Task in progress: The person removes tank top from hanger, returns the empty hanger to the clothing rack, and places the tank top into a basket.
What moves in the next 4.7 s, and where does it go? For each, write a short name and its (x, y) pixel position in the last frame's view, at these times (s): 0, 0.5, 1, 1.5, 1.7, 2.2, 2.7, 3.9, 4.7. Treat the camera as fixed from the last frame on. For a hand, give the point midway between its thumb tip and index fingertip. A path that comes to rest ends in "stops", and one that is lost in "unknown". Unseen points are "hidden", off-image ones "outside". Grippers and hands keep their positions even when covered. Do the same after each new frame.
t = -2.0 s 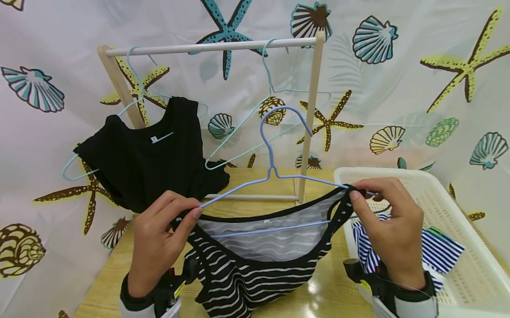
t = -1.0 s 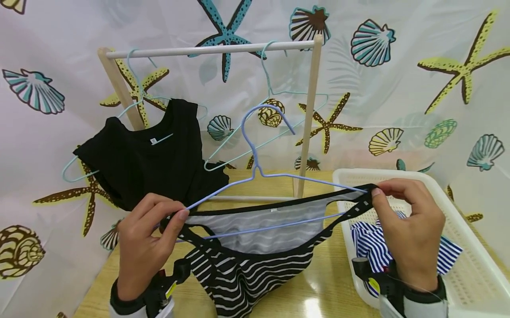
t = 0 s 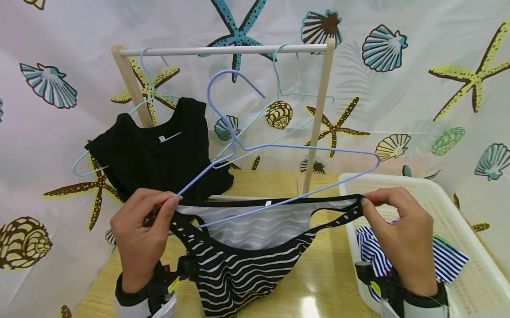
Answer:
blue wire hanger: (241, 155) (250, 147) (261, 155) (283, 180) (296, 188) (307, 199) (331, 192) (366, 185) (363, 185)
left hand: (182, 196) (195, 195) (201, 195) (217, 203) (225, 208) (229, 212) (228, 206) (215, 203) (235, 213)
right hand: (361, 197) (332, 212) (292, 241) (337, 191) (332, 191) (337, 202) (362, 198) (398, 195) (395, 194)

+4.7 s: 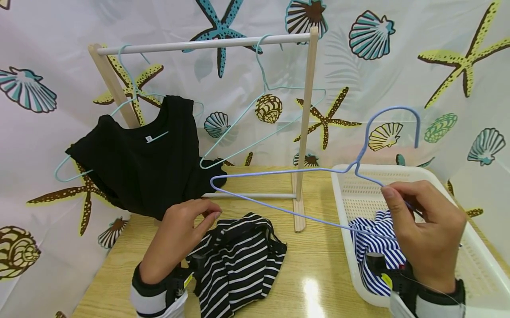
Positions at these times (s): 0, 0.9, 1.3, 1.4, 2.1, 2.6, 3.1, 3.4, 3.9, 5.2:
blue wire hanger: (349, 178) (318, 186) (300, 194) (299, 194) (297, 193) (294, 195) (271, 198) (251, 195) (198, 175) (101, 79)
left hand: (223, 211) (208, 192) (216, 203) (217, 205) (214, 207) (209, 207) (187, 208) (166, 207) (107, 204) (23, 162)
right hand: (381, 187) (350, 193) (333, 196) (332, 196) (329, 195) (326, 198) (321, 213) (324, 219) (324, 207) (300, 126)

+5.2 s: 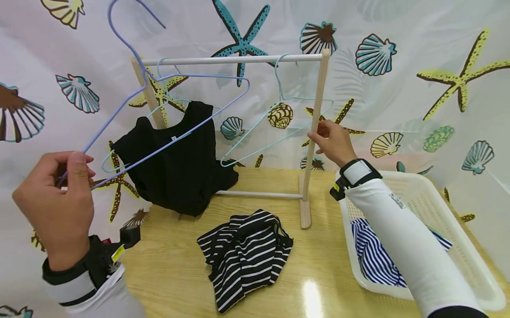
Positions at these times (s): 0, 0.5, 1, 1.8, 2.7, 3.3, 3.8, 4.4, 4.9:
blue wire hanger: (153, 88) (199, 90) (216, 87) (234, 98) (243, 104) stops
left hand: (93, 153) (145, 138) (173, 128) (196, 137) (208, 142) (210, 145) (204, 143) (214, 145) (238, 160)
right hand: (309, 132) (310, 133) (311, 134) (311, 136) (312, 135) (311, 136) (312, 136) (312, 136) (323, 149)

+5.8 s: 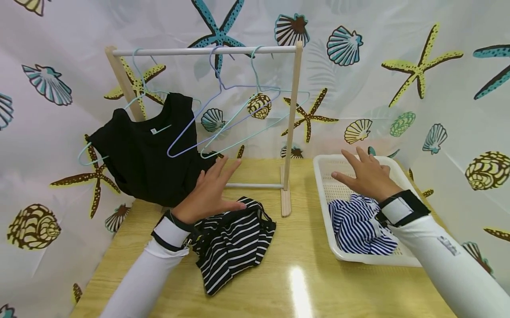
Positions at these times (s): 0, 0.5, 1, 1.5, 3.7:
black and white striped tank top: (233, 241) (233, 241) (233, 241) (233, 241) (277, 190)
left hand: (245, 182) (248, 201) (247, 221) (242, 239) (269, 183)
right hand: (334, 162) (350, 173) (360, 179) (374, 186) unknown

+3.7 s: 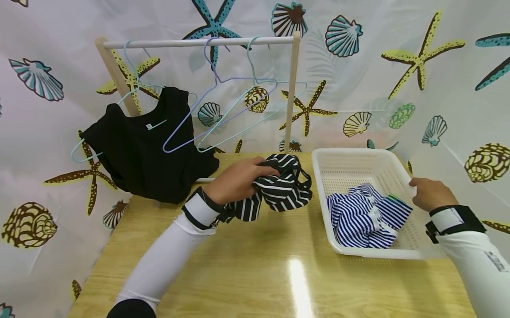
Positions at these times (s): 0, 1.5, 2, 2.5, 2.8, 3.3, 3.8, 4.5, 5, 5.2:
black and white striped tank top: (275, 185) (397, 201) (385, 216) (371, 218) stops
left hand: (267, 179) (379, 196) (376, 202) (360, 195) (336, 190) (286, 180) (240, 178) (203, 175) (190, 169) (171, 158)

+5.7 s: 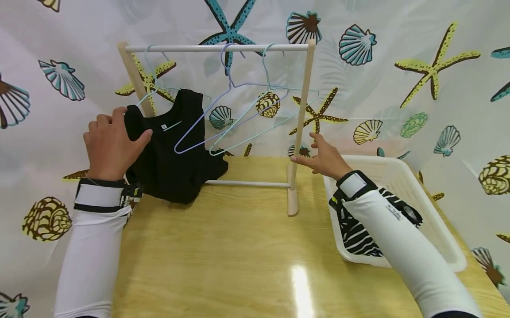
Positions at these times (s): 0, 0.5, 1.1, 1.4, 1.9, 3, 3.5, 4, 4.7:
plain black tank top: (166, 150) (170, 150) (179, 150) (178, 145) (171, 135) (119, 161) (132, 180) (146, 202) (205, 215)
mint green wire hanger: (157, 92) (160, 92) (167, 92) (168, 87) (155, 73) (60, 85) (86, 100) (114, 117) (204, 145)
left hand: (142, 121) (144, 117) (145, 112) (143, 107) (132, 100) (2, 134) unknown
right hand: (301, 146) (298, 139) (296, 140) (296, 138) (297, 137) (296, 138) (296, 139) (297, 139) (308, 136)

